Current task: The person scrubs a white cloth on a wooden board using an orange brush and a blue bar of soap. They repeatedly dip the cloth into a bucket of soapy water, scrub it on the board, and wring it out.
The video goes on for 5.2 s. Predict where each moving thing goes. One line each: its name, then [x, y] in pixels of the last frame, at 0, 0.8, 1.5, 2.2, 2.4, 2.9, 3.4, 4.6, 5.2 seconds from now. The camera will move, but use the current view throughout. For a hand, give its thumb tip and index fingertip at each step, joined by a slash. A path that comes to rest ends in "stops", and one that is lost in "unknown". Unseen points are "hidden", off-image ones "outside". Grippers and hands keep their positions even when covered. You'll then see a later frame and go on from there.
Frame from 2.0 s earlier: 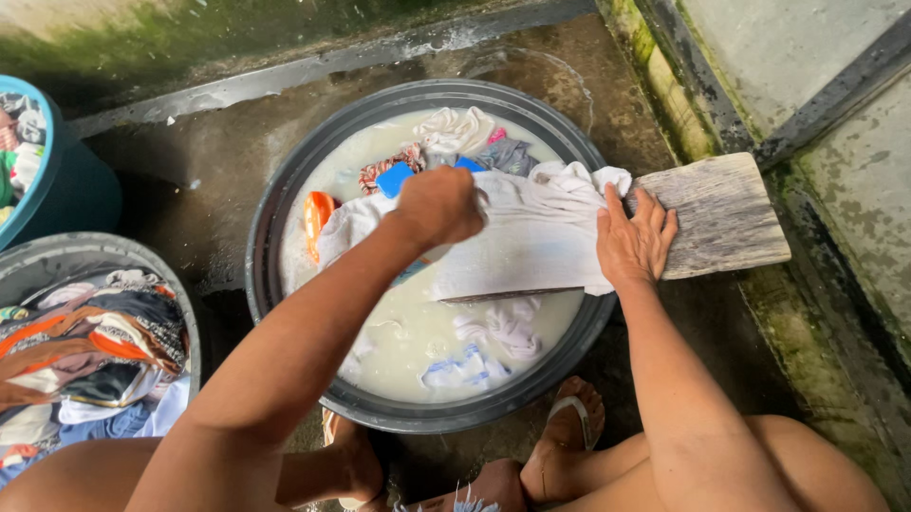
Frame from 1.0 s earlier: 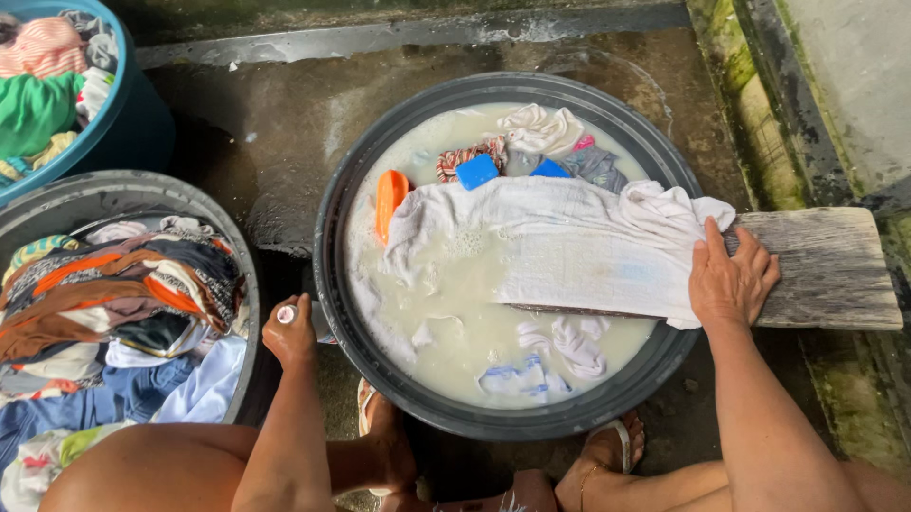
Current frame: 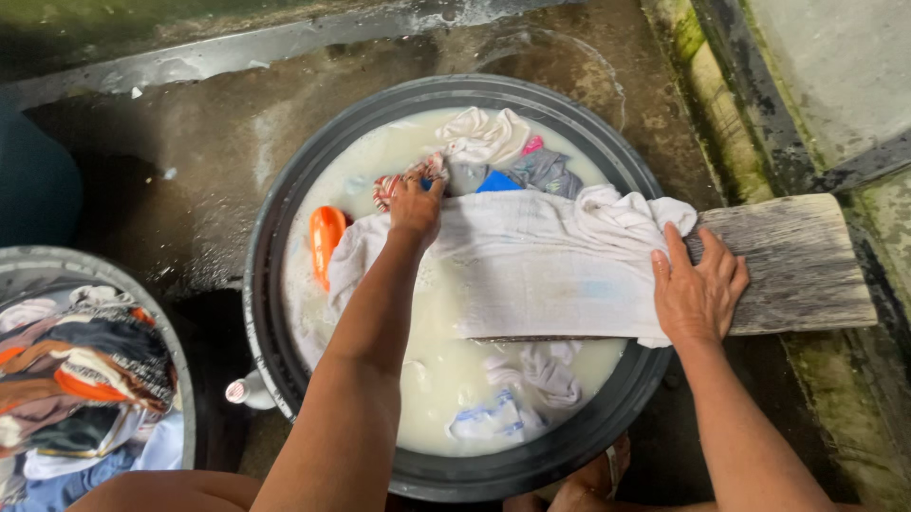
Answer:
white cloth: [534, 263] [534, 263] [534, 263] [534, 263] [534, 263] [534, 263] [534, 263] [525, 259] [517, 256]
orange scrub brush: [326, 242] [326, 242] [326, 242] [326, 242] [326, 242] [326, 242] [326, 242] [461, 354] [610, 286]
small blue soap bar: [426, 185] [572, 262] [605, 273] [642, 285] [486, 280] [526, 243] [427, 210] [432, 176] [432, 176]
left hand: [434, 196]/[440, 180] [520, 285]/[496, 249] [605, 261]/[575, 233] [641, 305]/[641, 266] [504, 287]/[491, 257] [534, 256]/[526, 221] [440, 199]/[426, 209] [468, 389]/[461, 352] [631, 317]/[592, 254]
right hand: [657, 255]/[671, 227] [653, 254]/[668, 225] [652, 252]/[668, 224] [674, 249]/[674, 223] [663, 248]/[670, 223] [653, 253]/[666, 227] [648, 255]/[665, 227] [645, 260]/[678, 254] [662, 257]/[651, 256]

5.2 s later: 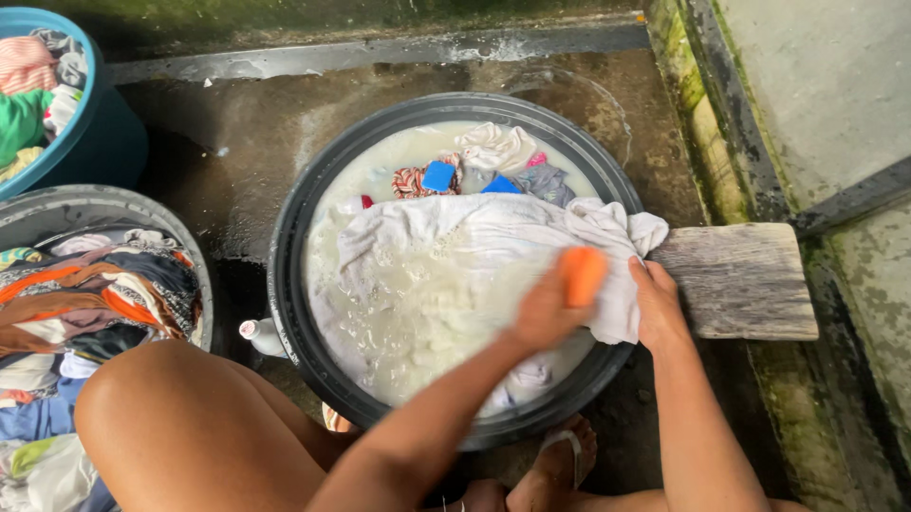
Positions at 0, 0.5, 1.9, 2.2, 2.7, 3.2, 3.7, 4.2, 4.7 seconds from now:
white cloth: [501, 249] [508, 253] [493, 247] [507, 254] [496, 272] [483, 275] [479, 262] [502, 265] [510, 274]
orange scrub brush: [579, 277] [435, 266] [599, 275] [457, 267] [388, 282] [602, 280] [533, 253] [426, 259] [478, 276]
left hand: [595, 305]/[566, 248] [450, 279]/[425, 238] [593, 296]/[586, 249] [455, 283]/[447, 241] [393, 308]/[380, 258] [592, 301]/[585, 251] [545, 267]/[529, 232] [436, 279]/[418, 237] [475, 291]/[474, 245]
right hand: [634, 262]/[625, 262] [648, 262]/[666, 266] [635, 264]/[657, 267] [636, 271]/[664, 271] [615, 291]/[629, 271] [653, 277]/[669, 287] [668, 277]/[687, 291] [659, 277]/[675, 290] [667, 282]/[686, 293]

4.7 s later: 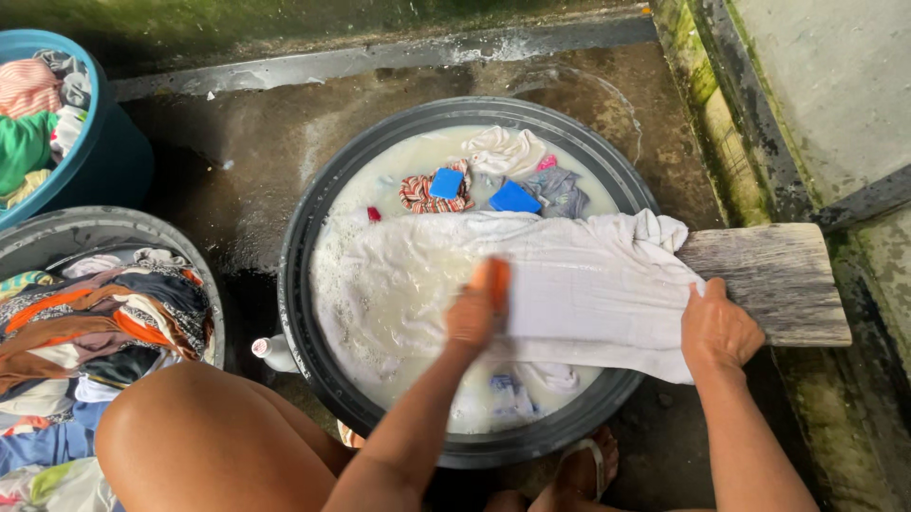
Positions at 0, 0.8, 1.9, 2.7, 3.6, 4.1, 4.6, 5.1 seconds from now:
orange scrub brush: [494, 284] [441, 270] [434, 266] [637, 281] [476, 279] [602, 276] [359, 205] [352, 209]
small blue soap bar: [446, 183] [446, 183] [446, 183] [446, 183] [446, 183] [446, 183] [446, 183] [428, 232]
left hand: [491, 300]/[488, 253] [447, 285]/[434, 244] [451, 286]/[430, 244] [624, 300]/[604, 267] [487, 297]/[479, 255] [597, 305]/[600, 253] [375, 226]/[361, 183] [440, 185]/[437, 168]
right hand: [691, 289]/[711, 299] [655, 269]/[654, 265] [702, 294]/[713, 297] [687, 293]/[702, 298] [683, 300]/[699, 297] [684, 298]/[702, 293] [677, 289]/[694, 285] [644, 242]/[636, 244]

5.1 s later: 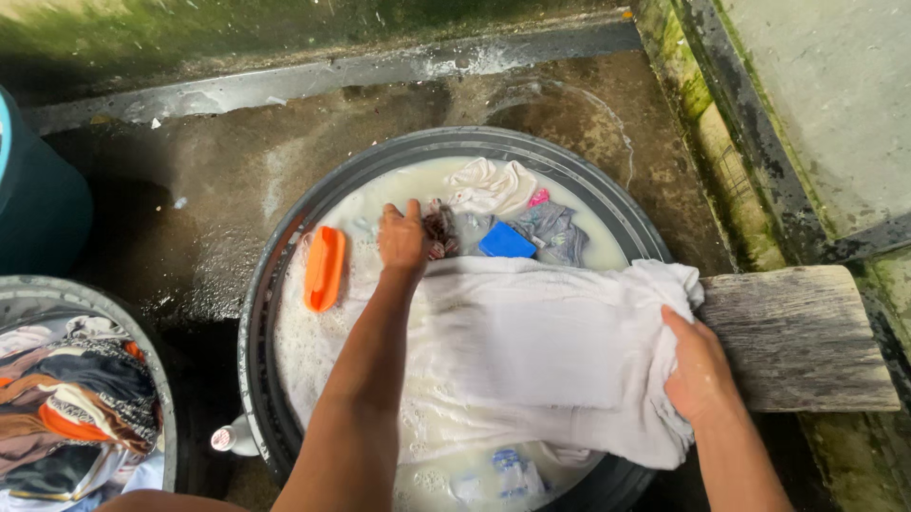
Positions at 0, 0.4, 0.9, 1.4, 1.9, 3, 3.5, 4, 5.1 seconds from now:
white cloth: [534, 348] [536, 357] [563, 360] [543, 367] [569, 372] [542, 366] [555, 366] [566, 365] [580, 364]
orange scrub brush: [325, 267] [325, 267] [325, 267] [325, 267] [325, 267] [325, 267] [326, 279] [476, 296] [544, 335]
small blue soap bar: [413, 289] [401, 341] [420, 339] [440, 336] hidden [409, 275] [424, 232] stops
left hand: [426, 235]/[420, 216] [404, 356]/[423, 337] [529, 350]/[519, 336] [471, 339]/[452, 312] [555, 318]/[552, 290] [418, 283]/[415, 286] [336, 309]/[312, 301] [482, 315]/[457, 280] [543, 359]/[527, 311]
right hand: [667, 310]/[654, 307] [700, 352]/[675, 331] [657, 361]/[692, 321] [712, 353]/[710, 341] [702, 365]/[721, 345] [686, 354]/[703, 335] [684, 361]/[787, 340] [740, 318]/[715, 321] [754, 369]/[746, 371]

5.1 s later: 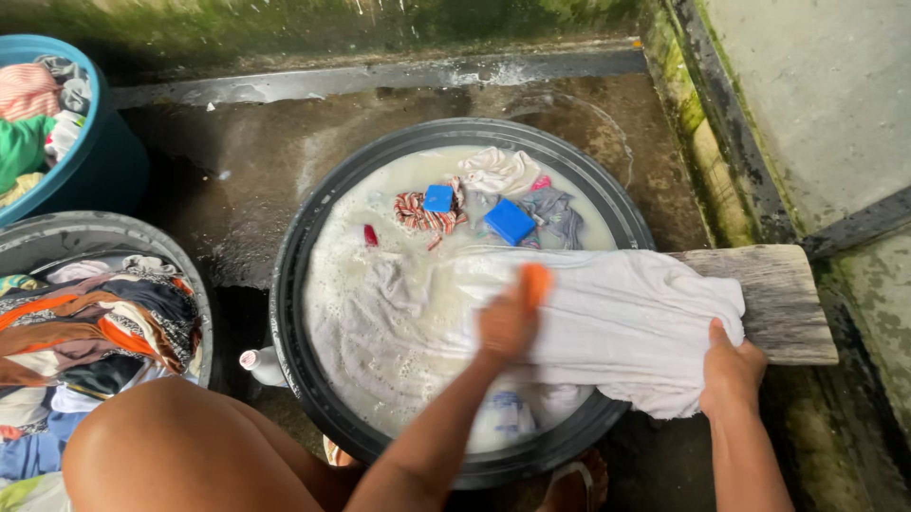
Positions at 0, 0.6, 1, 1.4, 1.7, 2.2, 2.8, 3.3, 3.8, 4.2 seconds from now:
white cloth: [562, 320] [525, 332] [515, 322] [535, 339] [512, 330] [554, 334] [572, 338] [549, 337] [581, 350] [579, 338]
orange scrub brush: [531, 289] [403, 312] [589, 292] [446, 291] [589, 281] [437, 271] [468, 269] [620, 295] [560, 308] [438, 311]
left hand: [530, 311]/[518, 267] [395, 336]/[386, 295] [599, 314]/[562, 260] [452, 305]/[439, 268] [590, 299]/[570, 262] [453, 281]/[432, 244] [475, 280]/[466, 248] [613, 317]/[616, 268] [558, 326]/[540, 294] [445, 326]/[437, 283]
right hand: [712, 322]/[708, 329] [651, 352]/[681, 349] [657, 310]/[679, 305] [698, 312]/[718, 315] [665, 306]/[669, 294] [748, 310]/[723, 293] [801, 321]/[791, 295] [736, 301]/[750, 285] [699, 303]/[712, 285] [781, 299]/[801, 282]

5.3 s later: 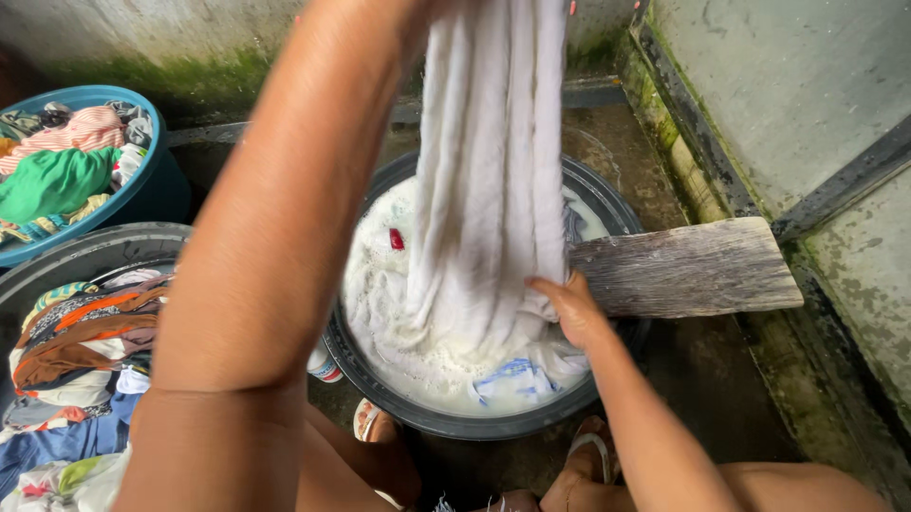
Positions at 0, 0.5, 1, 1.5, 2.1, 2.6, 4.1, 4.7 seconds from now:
white cloth: [487, 178] [456, 140] [515, 147] [516, 295] [519, 293] [511, 305] [520, 297] [515, 296]
orange scrub brush: hidden hidden hidden [366, 239] [503, 256] [623, 270] [380, 220] [380, 220]
small blue soap bar: [456, 211] [456, 211] [456, 211] [456, 211] [456, 211] [456, 211] [459, 210] [397, 303]
right hand: [528, 284]/[532, 273] [607, 21]/outside [667, 129]/[636, 108] [601, 282]/[607, 264] [595, 246]/[607, 241] [627, 279]/[627, 270] [617, 274]/[623, 271] [618, 272]/[624, 269]

